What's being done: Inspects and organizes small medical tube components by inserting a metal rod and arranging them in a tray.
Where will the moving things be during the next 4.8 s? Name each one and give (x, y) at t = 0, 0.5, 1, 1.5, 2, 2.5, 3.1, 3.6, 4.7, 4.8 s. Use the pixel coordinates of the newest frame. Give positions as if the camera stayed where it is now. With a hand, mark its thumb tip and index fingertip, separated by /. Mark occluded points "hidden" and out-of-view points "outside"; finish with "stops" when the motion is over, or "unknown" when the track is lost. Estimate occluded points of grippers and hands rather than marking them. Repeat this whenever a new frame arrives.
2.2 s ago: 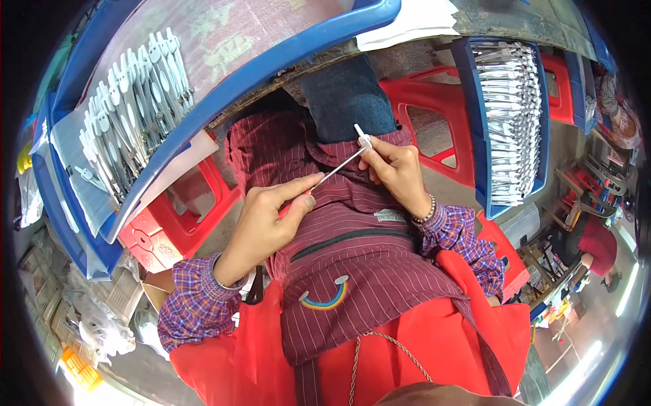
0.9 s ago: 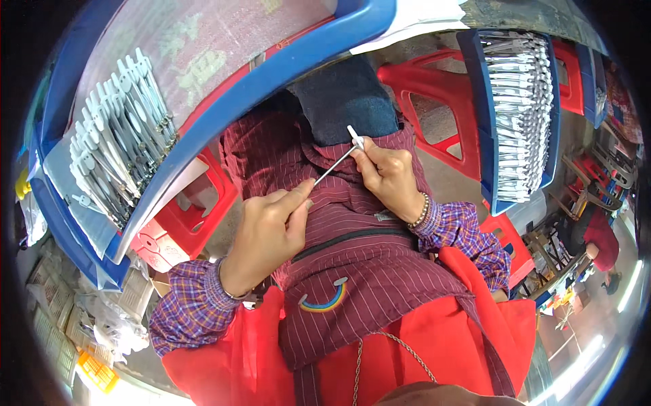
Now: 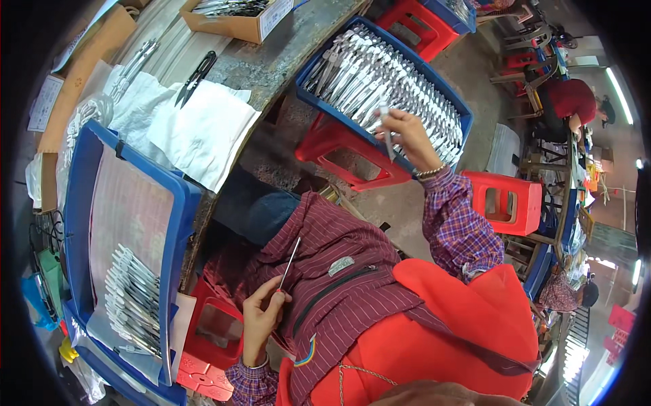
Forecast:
red-handled screwdriver: (287, 270) (294, 272) (295, 270) (292, 268) (222, 290) (111, 332) (108, 338) (108, 351) (208, 283) (210, 282)
metal component with white plastic tip: (387, 127) (381, 103) (367, 108) hidden hidden hidden hidden hidden hidden hidden
metal component with white plastic tip: hidden hidden hidden hidden (134, 353) (134, 353) (137, 358) (141, 373) (256, 293) (258, 293)
left hand: (280, 292)/(280, 277) (289, 291)/(290, 276) (291, 289)/(292, 274) (295, 286)/(291, 270) (246, 311)/(231, 304) (119, 342)/(114, 339) (124, 349)/(122, 349) (122, 366)/(114, 366) (238, 288)/(231, 283) (240, 287)/(232, 282)
right hand: (381, 118)/(371, 116) (386, 92)/(384, 96) (376, 96)/(376, 104) (372, 107)/(371, 115) (315, 200)/(310, 202) (311, 221)/(304, 217) (312, 219)/(307, 218) (310, 219)/(304, 220) (312, 183)/(321, 205) (312, 183)/(322, 205)

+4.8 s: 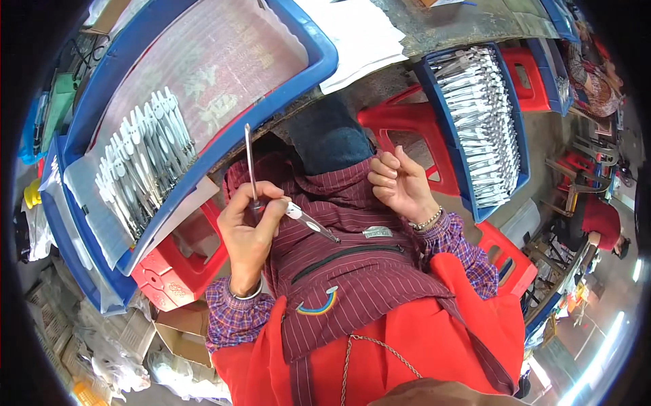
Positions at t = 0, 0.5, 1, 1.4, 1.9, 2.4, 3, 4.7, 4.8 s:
red-handled screwdriver: (251, 178) (278, 175) (286, 172) (299, 171) (303, 173) (307, 176) (313, 176) (344, 115) (344, 116)
metal component with white plastic tip: (299, 214) (316, 211) (328, 206) (335, 197) (354, 186) (354, 184) (352, 184) (363, 159) (363, 160)
left hand: (281, 200)/(276, 190) (302, 198)/(298, 189) (313, 191)/(309, 183) (319, 194)/(317, 183) (320, 197)/(320, 190) (322, 200)/(323, 199) (327, 204)/(326, 195) (346, 144)/(346, 141) (345, 144)/(346, 140)
right hand: (400, 143)/(398, 167) (392, 163)/(384, 161) (347, 198)/(334, 189) (339, 205)/(327, 200) (355, 192)/(347, 187) (355, 190)/(346, 185) (354, 190)/(345, 187) (353, 155)/(345, 158) (353, 154)/(345, 157)

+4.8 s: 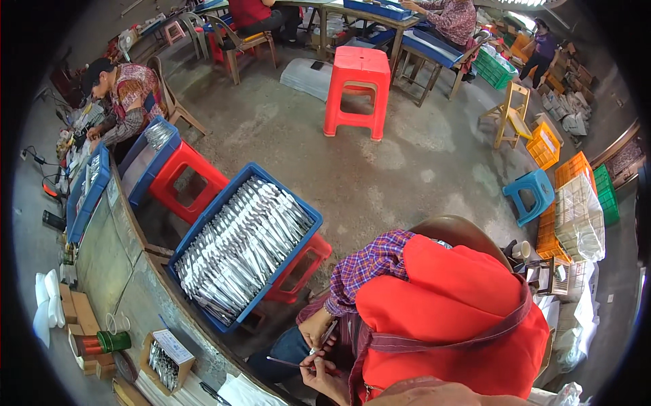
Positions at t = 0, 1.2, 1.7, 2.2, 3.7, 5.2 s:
red-handled screwdriver: (295, 365) (304, 354) stops
left hand: (313, 357)/(311, 357) (327, 346)/(324, 347) (327, 344)/(324, 345) (324, 344)/(321, 346) (329, 342)/(327, 342) (328, 342)/(326, 342)

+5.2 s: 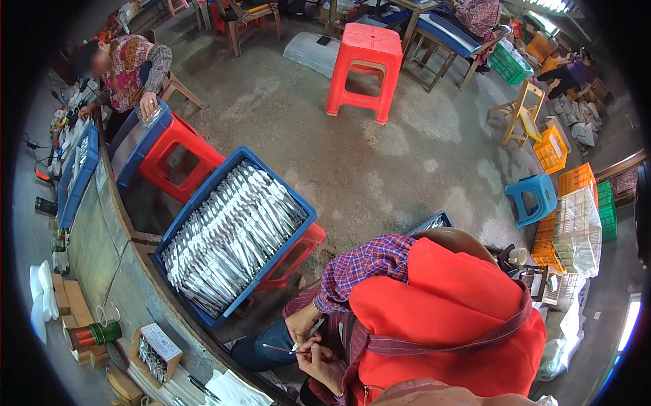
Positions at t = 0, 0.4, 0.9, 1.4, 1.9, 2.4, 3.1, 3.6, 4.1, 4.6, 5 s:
red-handled screwdriver: (291, 351) (291, 350) (291, 349) (296, 349) (296, 354) (317, 357) (339, 370) (338, 375) (341, 374) (339, 377) (337, 385)
metal component with white plastic tip: (304, 340) (304, 340) (303, 340) (303, 340) (303, 344) (312, 341) (317, 346) (315, 346) (317, 347) stops
left hand: (314, 343)/(311, 343) (311, 343)/(310, 343) (310, 343)/(313, 345) (325, 339)/(317, 342) (321, 342)/(315, 348) (335, 351)/(331, 349) (356, 370)/(344, 371) (358, 374)/(340, 377) (361, 378)/(346, 381) (357, 383)/(345, 383) (346, 393)/(339, 385)
right hand: (303, 348)/(304, 350) (301, 348)/(304, 350) (300, 348)/(301, 349) (301, 347)/(303, 347) (303, 351)/(303, 351) (311, 342)/(318, 343) (318, 347)/(322, 347) (316, 349)/(320, 347) (320, 350)/(321, 348) (323, 351)/(323, 350) (326, 351)/(321, 352)

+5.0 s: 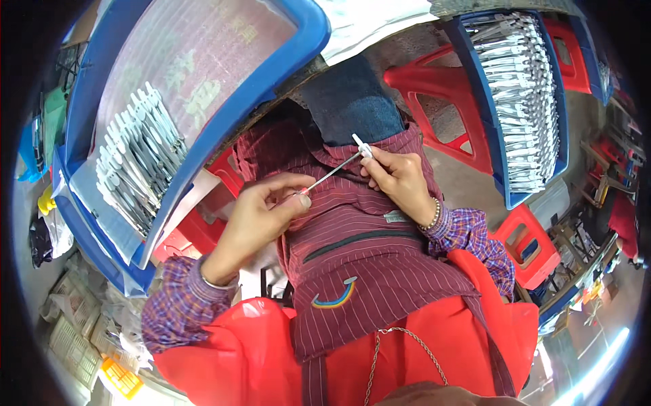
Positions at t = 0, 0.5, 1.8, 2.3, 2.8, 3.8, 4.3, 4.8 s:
red-handled screwdriver: (319, 182) (322, 180) (323, 183) (324, 180) (326, 172) (353, 162) (365, 179) (366, 183)
metal component with white plastic tip: (366, 151) (365, 152) (364, 150) (362, 151) (360, 149) (463, 127) (476, 135) (568, 106)
left hand: (305, 199)/(313, 181) (312, 195)/(315, 178) (311, 197)/(320, 177) (310, 203)/(316, 182) (308, 197)/(314, 174) (331, 178)/(336, 167) (345, 196)/(349, 184) (351, 205)/(355, 191)
right hand: (367, 161)/(360, 147) (363, 161)/(361, 153) (363, 159)/(357, 147) (361, 159)/(360, 152) (362, 156)/(359, 155) (462, 128)/(453, 116) (469, 145)/(477, 125) (568, 110)/(574, 100)

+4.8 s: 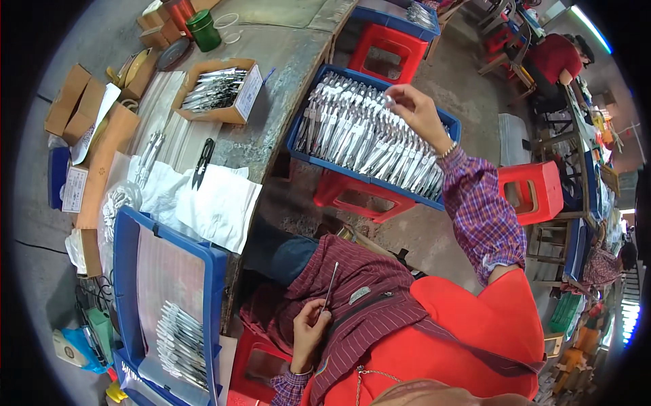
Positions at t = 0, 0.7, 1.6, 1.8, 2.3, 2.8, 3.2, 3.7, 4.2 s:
red-handled screwdriver: (329, 292) (329, 288) (329, 290) (321, 278) (306, 300) stops
metal component with white plastic tip: (390, 105) (375, 106) hidden hidden hidden hidden hidden hidden hidden
left hand: (329, 312)/(327, 302) (330, 309)/(327, 299) (334, 302)/(326, 293) (332, 294)/(324, 291) (321, 312)/(320, 310) (327, 313)/(327, 311) (325, 311)/(325, 308) (326, 307)/(327, 305) (322, 312)/(319, 307)
right hand: (393, 107)/(388, 94) (379, 110)/(372, 96) (382, 102)/(379, 90) (388, 105)/(379, 103) outside outside outside outside (244, 317)/(240, 313)

